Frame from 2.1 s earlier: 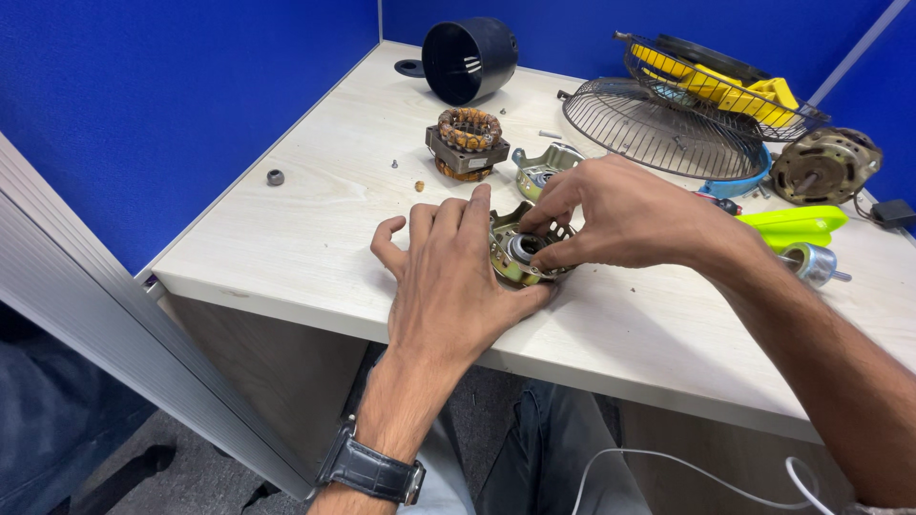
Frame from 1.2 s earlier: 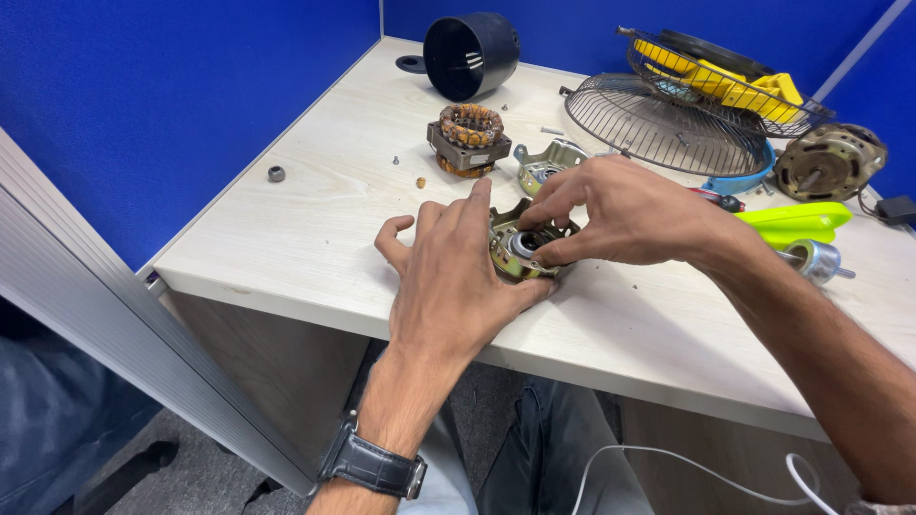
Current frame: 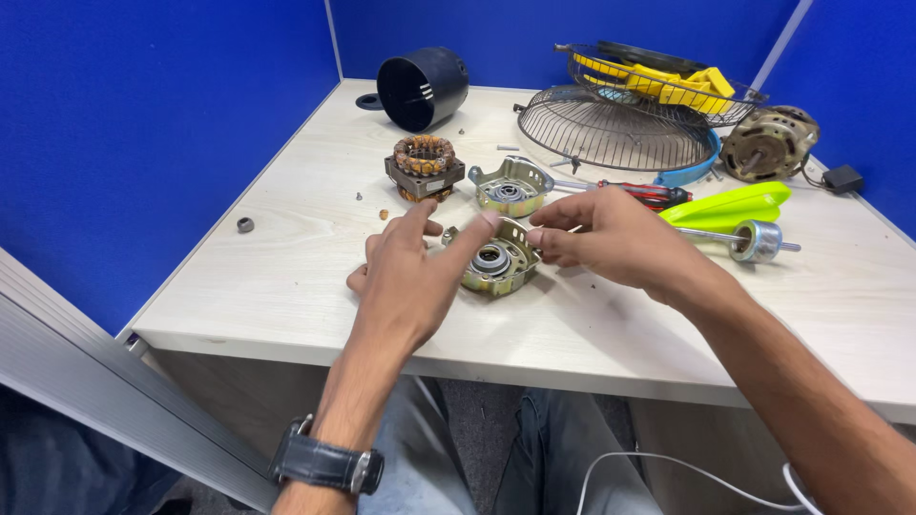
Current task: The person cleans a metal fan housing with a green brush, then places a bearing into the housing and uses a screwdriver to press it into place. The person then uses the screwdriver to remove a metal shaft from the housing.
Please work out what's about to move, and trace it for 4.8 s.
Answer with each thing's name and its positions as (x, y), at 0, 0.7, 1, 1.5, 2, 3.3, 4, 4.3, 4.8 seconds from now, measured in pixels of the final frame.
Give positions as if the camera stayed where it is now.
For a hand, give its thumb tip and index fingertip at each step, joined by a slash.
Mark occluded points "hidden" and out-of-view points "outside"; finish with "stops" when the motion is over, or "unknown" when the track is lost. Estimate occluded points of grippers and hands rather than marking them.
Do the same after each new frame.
brass-colored metal motor housing with bearing: (494, 257) (509, 238) (508, 235) (487, 225) (489, 227) (474, 226) (475, 227) (478, 246) (476, 244)
red and black screwdriver: (637, 193) (637, 193) (637, 193) (637, 193) (637, 193) (623, 183) (636, 189) (615, 238) (603, 233)
left hand: (494, 231)/(432, 211) (501, 205)/(504, 243) (515, 218)/(497, 254) (491, 221)/(483, 227) (493, 224)/(489, 222) (481, 224)/(479, 217) (478, 224)/(476, 222) (481, 236)/(481, 228) (484, 239)/(478, 231)
right hand: (530, 238)/(522, 229) (547, 210)/(540, 198) (552, 205)/(547, 193) (773, 194)/(775, 175) (715, 266)/(751, 221) (630, 198)/(646, 178) (653, 207)/(634, 175) (620, 258)/(615, 230) (600, 264)/(584, 224)

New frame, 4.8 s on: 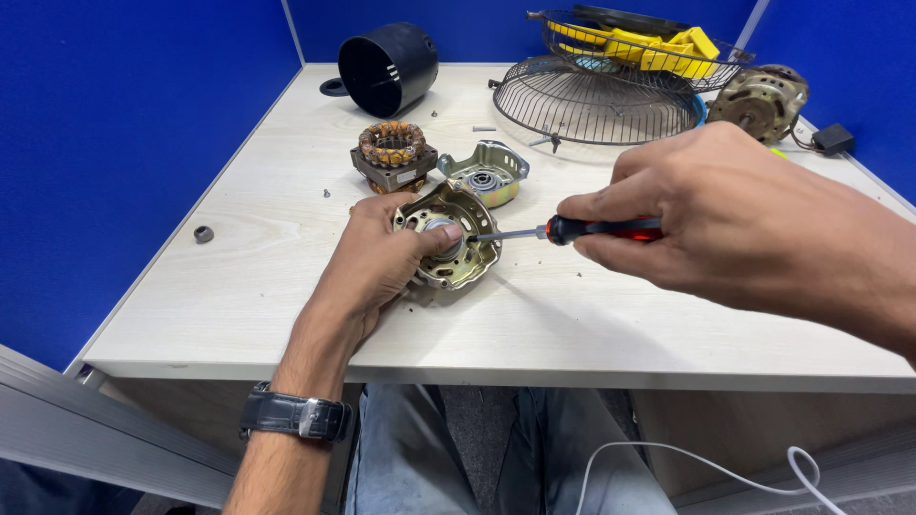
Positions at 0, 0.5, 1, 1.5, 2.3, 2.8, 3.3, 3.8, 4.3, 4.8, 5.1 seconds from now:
brass-colored metal motor housing with bearing: (449, 237) (450, 236) (451, 234) (446, 225) (449, 231) (464, 208) (493, 229) (484, 230) (492, 211) (491, 227) (493, 238)
red and black screwdriver: (575, 229) (576, 220) (587, 211) (623, 208) (618, 217) (562, 218) (579, 225) (561, 224) (591, 208) (583, 215) (575, 225)
left hand: (457, 232)/(452, 222) (452, 233)/(451, 224) (452, 237)/(449, 219) (423, 201)/(436, 220) (441, 246)/(421, 203) (449, 241)/(460, 188) (481, 260)/(467, 211) (481, 238)/(465, 234) (426, 204)/(398, 176) (477, 234)/(476, 228) (479, 239)/(478, 238)
right hand: (580, 257)/(562, 213) (597, 247)/(558, 212) (614, 242)/(584, 201) (645, 218)/(634, 211) (628, 218)/(600, 234) (554, 139)/(514, 197) (528, 195)/(537, 201) (495, 205)/(510, 203) (527, 207)/(536, 204) (521, 218)/(537, 217) (524, 222)/(532, 224)

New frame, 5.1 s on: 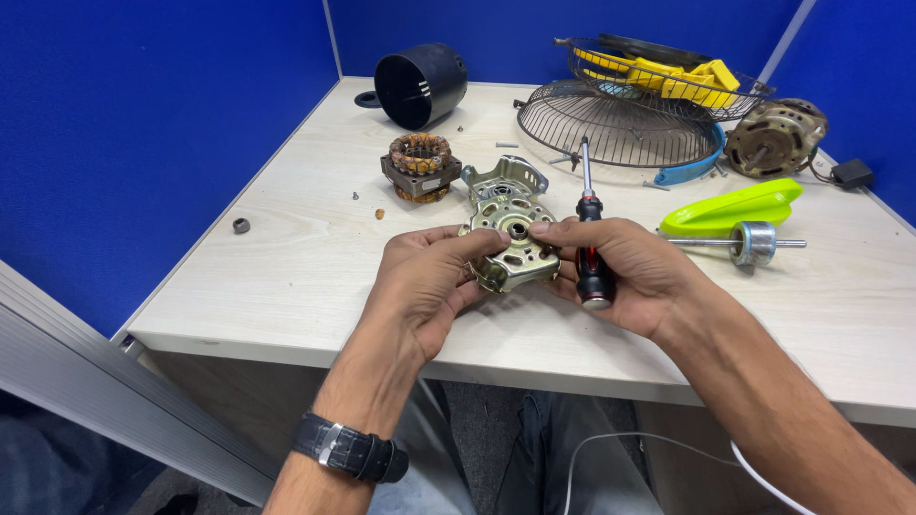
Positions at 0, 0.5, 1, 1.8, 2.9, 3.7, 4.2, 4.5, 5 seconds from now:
brass-colored metal motor housing with bearing: (512, 242) (517, 243) (524, 257) (530, 241) (504, 227) (492, 225) stops
red and black screwdriver: (590, 229) (596, 226) (613, 208) (621, 203) (623, 85) (593, 114) (631, 84) (651, 55) (578, 163)
left hand: (500, 240)/(499, 241) (499, 238)/(487, 230) (511, 244)/(504, 241) (530, 243)/(528, 232) (512, 232)/(513, 229) (502, 234)/(501, 228) (504, 234)/(503, 226) (505, 235)/(504, 231) (506, 230)/(508, 223)
right hand: (542, 229)/(549, 231) (550, 229)/(565, 233) (562, 238)/(597, 237) (570, 220)/(599, 220) (614, 90)/(598, 100) (545, 141)/(562, 119) (547, 96)/(572, 79) (569, 113)/(593, 93) (524, 174)/(550, 154)

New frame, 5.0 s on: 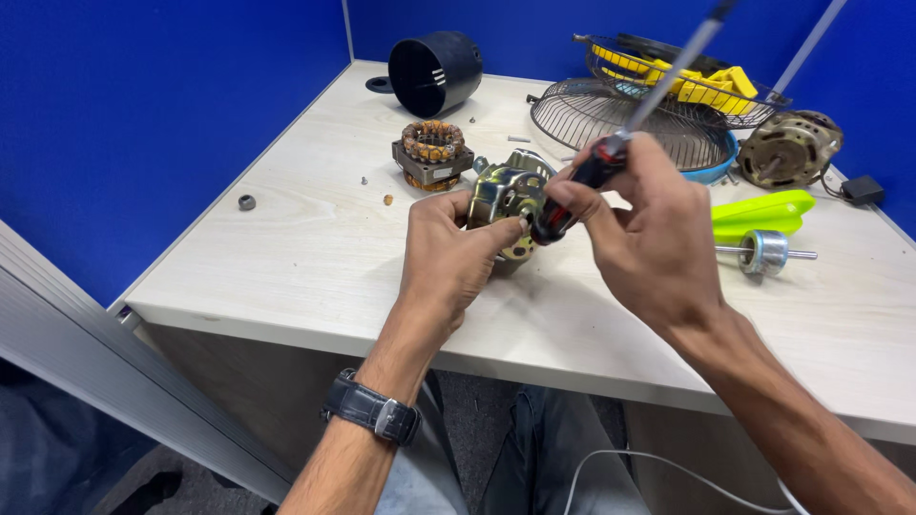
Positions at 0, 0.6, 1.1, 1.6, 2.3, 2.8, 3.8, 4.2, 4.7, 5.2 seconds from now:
brass-colored metal motor housing with bearing: (508, 213) (527, 182) (534, 223) (557, 222) (560, 222) (539, 221) (535, 218) (540, 222) (527, 218) (544, 218)
red and black screwdriver: (608, 154) (621, 159) (695, 91) (622, 186) (629, 195) (728, 59) (629, 112) (609, 128) (632, 141) (662, 131)
left hand: (523, 221)/(525, 214) (536, 217)/(528, 200) (539, 224)/(538, 217) (562, 230)/(561, 219) (564, 229)/(568, 226) (554, 217)/(553, 224) (551, 224)/(550, 225) (553, 227)/(551, 230) (547, 219)/(548, 231) (557, 222)/(555, 230)
right hand: (553, 162)/(579, 143) (665, 143)/(624, 146) (657, 75)/(660, 90) (564, 200)/(578, 220) (582, 202)/(580, 209) outside/(732, 41) outside/(694, 69) outside/(697, 51) (677, 71)/(670, 124) outside/(749, 72)

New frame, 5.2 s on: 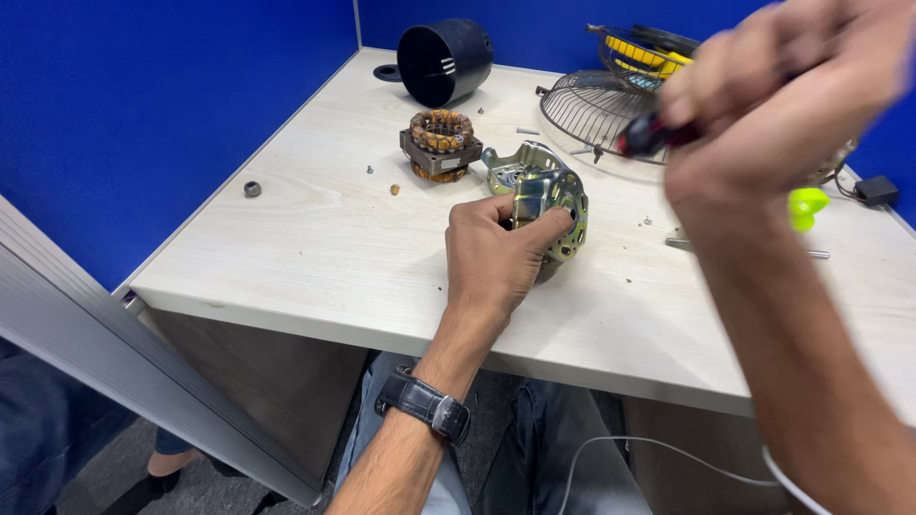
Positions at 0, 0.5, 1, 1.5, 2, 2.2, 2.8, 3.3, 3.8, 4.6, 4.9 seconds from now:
brass-colored metal motor housing with bearing: (550, 213) (533, 192) (554, 191) (534, 228) (530, 221) (535, 224) (536, 225) (528, 221) (529, 222) (523, 216) (520, 198)
red and black screwdriver: (673, 126) (687, 150) (656, 169) (601, 172) (603, 171) (609, 171) (610, 174) (687, 102) (656, 96) (673, 132) (661, 143)
left hand: (564, 218)/(561, 226) (537, 200)/(538, 205) (520, 173)/(539, 181) (522, 248)/(520, 229) (530, 248)/(530, 215) (531, 253)/(533, 226) (535, 246)/(540, 223) (534, 238)/(530, 223) (539, 238)/(534, 227) (532, 238)/(528, 227) (526, 225)/(523, 217)
right hand: outside/(763, 68) (658, 111)/(676, 137) (599, 167)/(583, 168) (544, 212)/(531, 193) (546, 183)/(541, 176) (550, 180)/(542, 177) (554, 173)/(542, 171) outside/(668, 88) (660, 29)/(668, 107) (666, 64)/(657, 136) (619, 133)/(622, 142)

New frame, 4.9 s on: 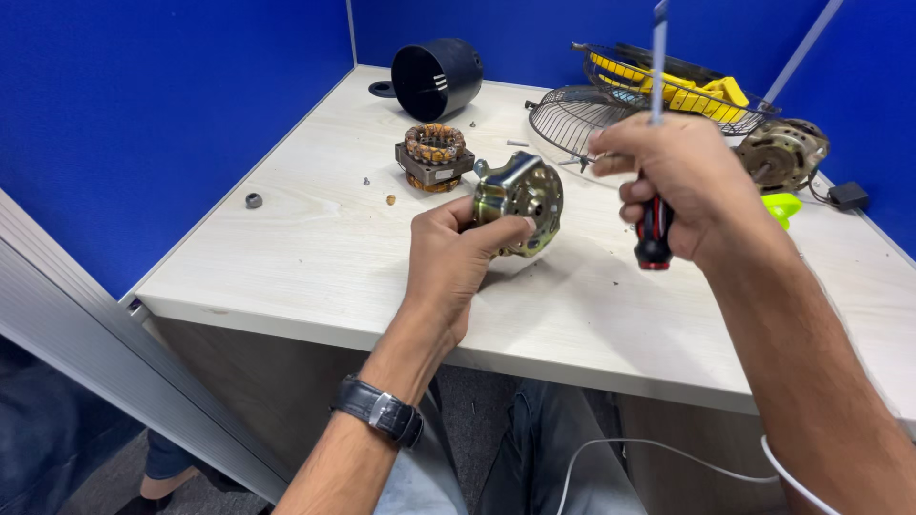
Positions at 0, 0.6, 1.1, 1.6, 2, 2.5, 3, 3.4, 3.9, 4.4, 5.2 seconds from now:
brass-colored metal motor housing with bearing: (520, 205) (539, 215) (532, 224) (530, 220) (529, 223) (525, 218) (531, 217) stops
red and black screwdriver: (655, 150) (626, 168) (603, 173) (666, 135) (631, 121) (637, 143) (659, 115) (662, 118) (677, 109) (671, 108) (697, 112)
left hand: (526, 231)/(523, 223) (535, 216)/(538, 207) (538, 242)/(536, 235) (536, 234)/(534, 226) (540, 237)/(533, 235) (535, 232)/(530, 229) (539, 237)/(533, 228) (547, 240)/(540, 233) (549, 226)/(545, 217) (553, 230)/(546, 228) (552, 224)/(542, 220)
right hand: (615, 141)/(618, 150) (569, 183)/(546, 159) (548, 206)/(528, 173) (638, 80)/(620, 126) (654, 52)/(655, 118) (632, 38)/(644, 124) (716, 47)/(700, 130) (694, 42)/(686, 112) (728, 3)/(714, 87) (737, 8)/(709, 99) (751, 35)/(737, 100)

